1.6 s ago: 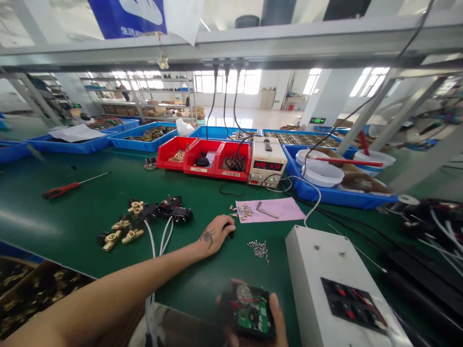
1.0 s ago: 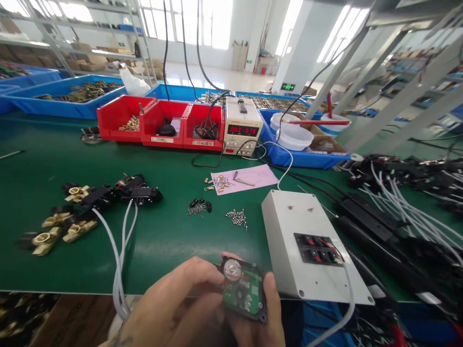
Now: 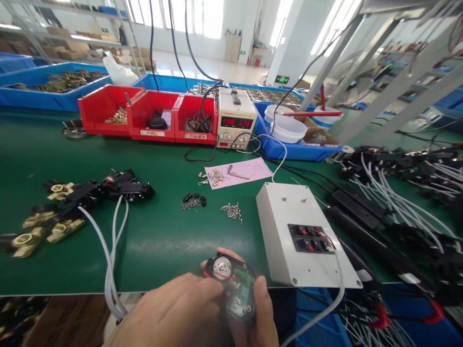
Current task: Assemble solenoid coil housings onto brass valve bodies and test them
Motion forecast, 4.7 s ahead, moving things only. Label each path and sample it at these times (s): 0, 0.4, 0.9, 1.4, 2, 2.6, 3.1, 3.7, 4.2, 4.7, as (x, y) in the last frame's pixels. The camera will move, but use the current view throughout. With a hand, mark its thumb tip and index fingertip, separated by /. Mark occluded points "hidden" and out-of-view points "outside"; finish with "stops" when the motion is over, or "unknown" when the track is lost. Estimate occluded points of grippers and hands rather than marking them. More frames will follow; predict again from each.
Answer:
black coil housing with circuit board and cable: (233, 284) (230, 287) (231, 283) (227, 274) (230, 283) (230, 285) (237, 297) (243, 312) (238, 304) (250, 310)
left hand: (232, 309)/(235, 307) (219, 312)/(224, 311) (232, 292)/(232, 279) (228, 304)/(227, 270) (188, 210)/(192, 209) (184, 214)/(179, 217) (213, 277)/(222, 295) (235, 324)/(236, 344) unknown
right hand: (262, 271)/(222, 253) (257, 278)/(218, 255) (255, 269)/(221, 267) (243, 257)/(209, 260) (261, 259)/(220, 253) (261, 258)/(220, 256) (265, 268)/(217, 263) (273, 288)/(224, 283) (270, 295)/(222, 268) (288, 286)/(220, 269)

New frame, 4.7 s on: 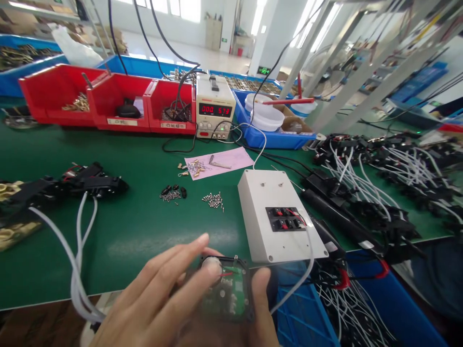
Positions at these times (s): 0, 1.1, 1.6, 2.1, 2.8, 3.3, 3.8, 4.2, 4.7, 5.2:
black coil housing with circuit board and cable: (226, 288) (210, 255) (210, 258) (214, 257) (214, 256) (214, 254) (210, 254) (203, 268) (196, 304) (199, 309)
black electric screwdriver: (349, 227) (360, 174) (314, 191) (227, 223) (215, 217) (213, 207) (304, 226) (346, 235) stops
left hand: (202, 326)/(218, 279) (211, 263)/(208, 236) (213, 268)/(209, 241) (212, 267)/(212, 241) (212, 266)/(213, 240) (213, 268)/(212, 242) (211, 262)/(208, 238) (201, 277)/(196, 249) (199, 324)/(190, 269) (201, 344)/(191, 269)
right hand: (261, 262)/(198, 255) (336, 170)/(343, 158) unknown

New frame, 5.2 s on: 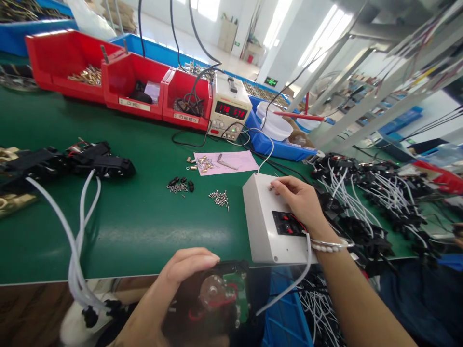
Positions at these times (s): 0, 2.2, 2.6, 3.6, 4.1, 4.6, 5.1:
black coil housing with circuit board and cable: (216, 301) (199, 236) stops
brass valve body with black collar: hidden (118, 315) outside (120, 323) outside hidden outside
L-shaped metal socket wrench: (226, 164) (226, 164) (226, 164) (226, 164) (226, 148) hidden hidden
left hand: (216, 335)/(210, 261) (107, 315)/(93, 293) outside (128, 336)/(145, 275) outside unknown

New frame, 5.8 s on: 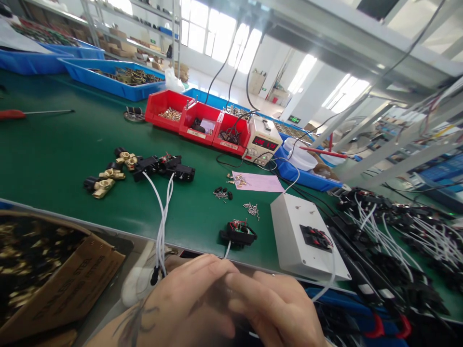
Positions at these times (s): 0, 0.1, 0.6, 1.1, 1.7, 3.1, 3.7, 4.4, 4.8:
black coil housing with circuit board and cable: (239, 234) (239, 234) (239, 234) (239, 234) (239, 234) (258, 258) (261, 256) (274, 280) (272, 282)
brass valve body with black collar: hidden hidden hidden (207, 276) (212, 250) (261, 310) (261, 296) (285, 341) (289, 345)
left hand: (227, 325)/(231, 273) (218, 324)/(227, 270) (237, 296)/(245, 269) (227, 292)/(227, 256) (223, 251)/(215, 233) (259, 255)/(260, 223) (258, 304)/(258, 243) (267, 338)/(259, 266) (268, 336)/(258, 265)
right hand: (239, 304)/(220, 277) (242, 303)/(222, 277) (244, 305)/(223, 287) unknown

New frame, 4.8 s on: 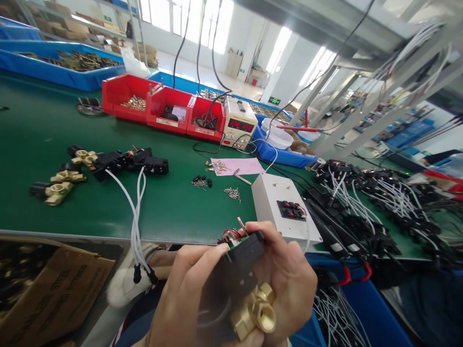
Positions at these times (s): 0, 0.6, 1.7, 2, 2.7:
black coil housing with circuit board and cable: (240, 255) (201, 212) (200, 211) (199, 212) (201, 222)
brass valve body with black collar: (253, 308) (209, 226) (206, 226) (206, 226) (210, 246)
small metal retaining clip: hidden hidden (214, 166) (218, 194) (215, 226)
left hand: (241, 304)/(223, 242) (205, 227)/(198, 205) (204, 230)/(197, 204) (205, 230)/(196, 205) (204, 247)/(198, 209)
right hand: (280, 236)/(246, 224) (215, 157)/(217, 156) (212, 164)/(215, 165) (209, 201)/(216, 200) (217, 212)/(215, 220)

